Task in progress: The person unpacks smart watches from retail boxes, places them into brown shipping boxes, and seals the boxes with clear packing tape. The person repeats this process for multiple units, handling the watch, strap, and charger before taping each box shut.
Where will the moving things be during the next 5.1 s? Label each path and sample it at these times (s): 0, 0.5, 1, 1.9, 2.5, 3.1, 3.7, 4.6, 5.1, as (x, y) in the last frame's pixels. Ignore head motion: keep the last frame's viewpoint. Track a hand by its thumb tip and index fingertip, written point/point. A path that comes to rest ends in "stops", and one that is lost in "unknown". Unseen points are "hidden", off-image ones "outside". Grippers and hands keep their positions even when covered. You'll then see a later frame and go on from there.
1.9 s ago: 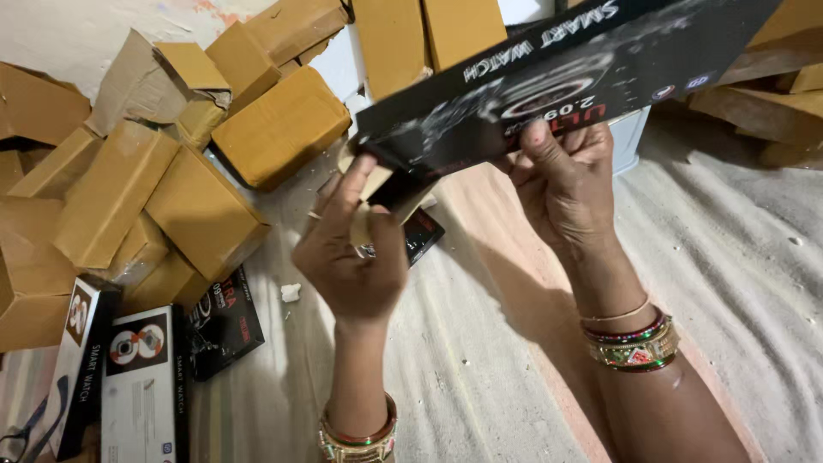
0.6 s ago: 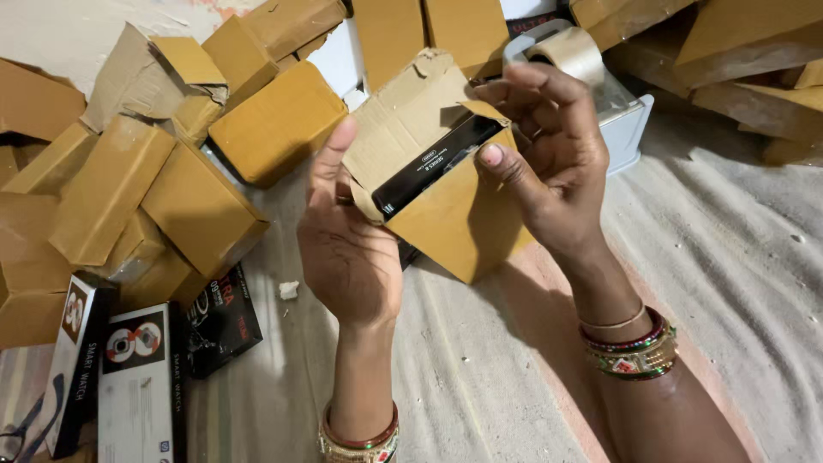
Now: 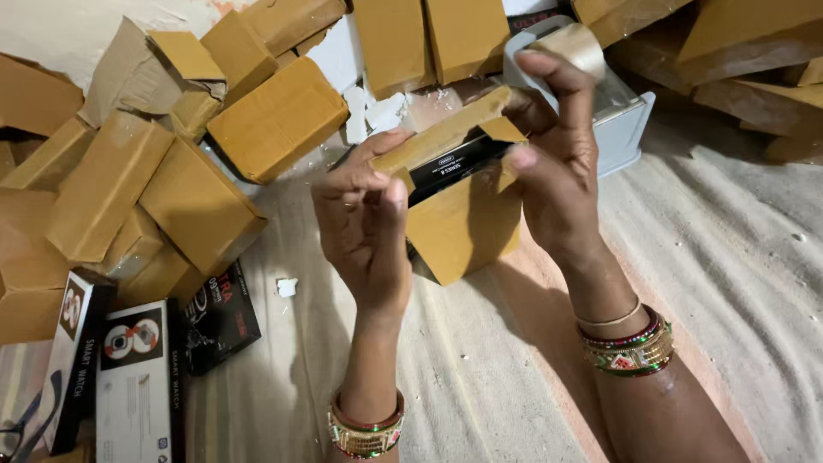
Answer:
grey tape dispenser with tape roll: (597, 103) (597, 103) (597, 103) (597, 103) (542, 99) (529, 135) stops
strip of clear tape: hidden hidden hidden hidden hidden (581, 108) (571, 128) (590, 121) (468, 178)
left hand: (396, 192)/(371, 188) (408, 189)/(392, 164) (407, 182)/(412, 165) (444, 189)/(413, 166) (447, 186)/(421, 160) (448, 187)/(422, 165) (441, 190)/(417, 168) (442, 196)/(414, 167) (468, 227)/(437, 183)
right hand: (506, 132)/(520, 89) (477, 140)/(477, 114) (471, 149)/(472, 134) (551, 159)/(644, 52) (521, 135)/(584, 101) (602, 108)/(593, 121) (592, 123)/(594, 130) (581, 136)/(584, 136) (464, 197)/(471, 184)

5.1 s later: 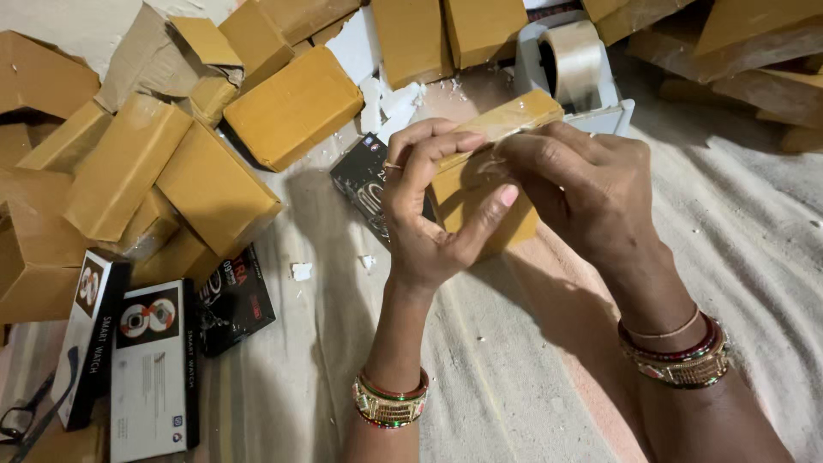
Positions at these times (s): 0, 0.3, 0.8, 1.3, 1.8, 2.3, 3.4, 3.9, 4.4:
brown cardboard shipping box: (486, 177) (487, 188) (484, 212) (495, 186) (512, 140) (418, 196) (437, 185) (418, 198) (454, 189)
strip of clear tape: (502, 141) (491, 143) (487, 139) (483, 136) (587, 52) hidden hidden hidden hidden
left hand: (500, 190)/(472, 145) (483, 168)/(465, 149) (461, 154)/(449, 151) (490, 178)/(449, 137) (447, 208)/(430, 176) (352, 181)/(353, 185) (290, 177)/(323, 152) (324, 178)/(342, 159) (374, 175)/(375, 164)
right hand: (496, 161)/(505, 147) (493, 155)/(557, 76) (479, 185)/(482, 159) (520, 135)/(521, 115) (596, 82)/(598, 78) (421, 218)/(439, 160) (525, 120)/(500, 118) (469, 180)/(495, 139) (403, 235)/(402, 182)

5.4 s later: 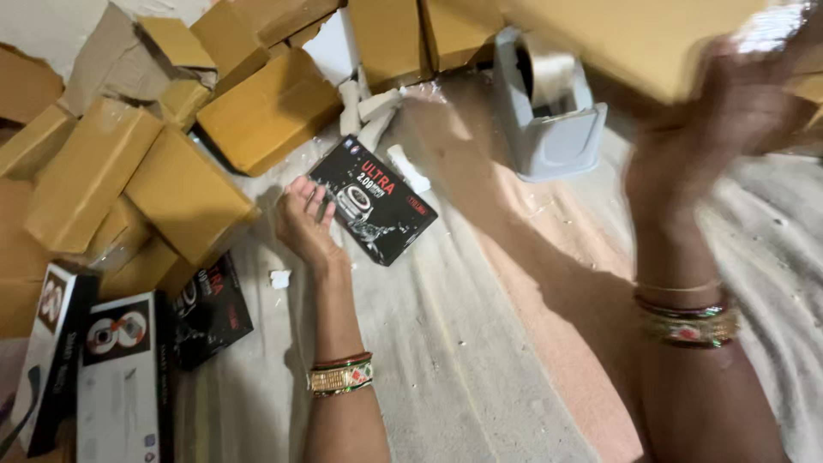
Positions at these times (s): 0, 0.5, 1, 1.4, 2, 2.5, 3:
black Ultra smart watch retail box: (372, 201) (372, 201) (372, 202) (385, 200) (463, 98) (421, 188) (411, 180)
white paper scrap: (408, 167) (408, 167) (408, 167) (358, 152) (326, 142) (327, 164) (327, 164)
left hand: (286, 190)/(299, 179) (313, 199)/(308, 192) (353, 204)/(323, 214) (370, 189)/(367, 195) (380, 183)/(318, 168) (389, 179)/(410, 181) (372, 179)/(405, 175)

